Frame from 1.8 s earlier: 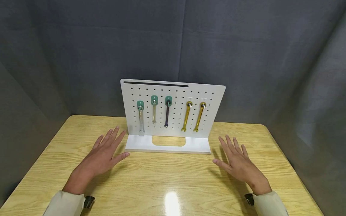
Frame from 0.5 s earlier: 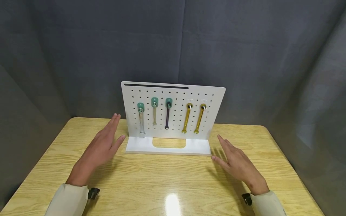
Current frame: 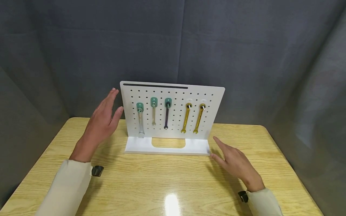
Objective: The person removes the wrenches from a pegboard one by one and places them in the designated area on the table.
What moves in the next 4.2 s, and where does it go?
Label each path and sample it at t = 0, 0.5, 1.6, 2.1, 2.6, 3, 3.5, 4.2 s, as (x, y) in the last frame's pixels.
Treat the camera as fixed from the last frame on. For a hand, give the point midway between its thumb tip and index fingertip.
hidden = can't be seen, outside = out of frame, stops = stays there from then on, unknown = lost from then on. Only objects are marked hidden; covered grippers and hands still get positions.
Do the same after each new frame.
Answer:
left hand: (124, 100) (127, 88) (128, 83) stops
right hand: (211, 144) (208, 143) (206, 141) (206, 134) (203, 129) (202, 128) (199, 127) (196, 127)

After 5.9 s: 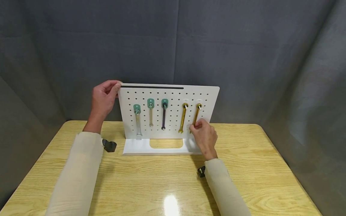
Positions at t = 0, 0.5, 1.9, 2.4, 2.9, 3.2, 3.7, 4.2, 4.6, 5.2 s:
gold combination wrench: (196, 119) (196, 119) (195, 120) (196, 121) (196, 121) (197, 121) (198, 123) (198, 125) (198, 127) (200, 129)
right hand: (193, 125) (194, 124) (190, 128) (192, 127) (193, 128) (194, 129) (195, 130) (195, 132) (196, 135) (198, 137)

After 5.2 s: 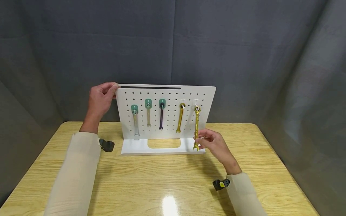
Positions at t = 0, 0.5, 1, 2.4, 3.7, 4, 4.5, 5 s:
gold combination wrench: (197, 128) (198, 128) (199, 128) (210, 129) (217, 151) (216, 152) (215, 153) (213, 155)
right hand: (195, 136) (197, 136) (199, 135) (209, 136) (217, 155) (216, 155) (214, 155) (214, 157)

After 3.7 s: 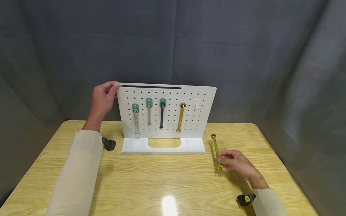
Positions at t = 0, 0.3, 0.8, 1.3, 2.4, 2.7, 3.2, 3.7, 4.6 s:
gold combination wrench: (217, 151) (216, 152) (215, 154) (213, 155) stops
right hand: (217, 155) (216, 155) (214, 155) (213, 157) (212, 159) (212, 160) (212, 160) (207, 149) (187, 130)

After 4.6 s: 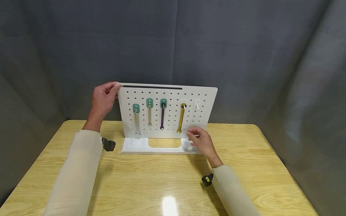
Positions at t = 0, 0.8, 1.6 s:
right hand: (187, 131) (182, 126) (179, 125)

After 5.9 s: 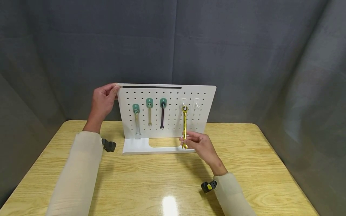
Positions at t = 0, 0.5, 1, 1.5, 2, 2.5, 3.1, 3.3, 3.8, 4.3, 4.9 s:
gold combination wrench: (185, 127) (185, 127) (185, 126) (188, 127) (196, 135) (205, 141) (215, 148) (217, 150) (219, 153) stops
right hand: (184, 135) (184, 134) (184, 134) (186, 135) (194, 142) (204, 149) (214, 153) (217, 154) (220, 156) stops

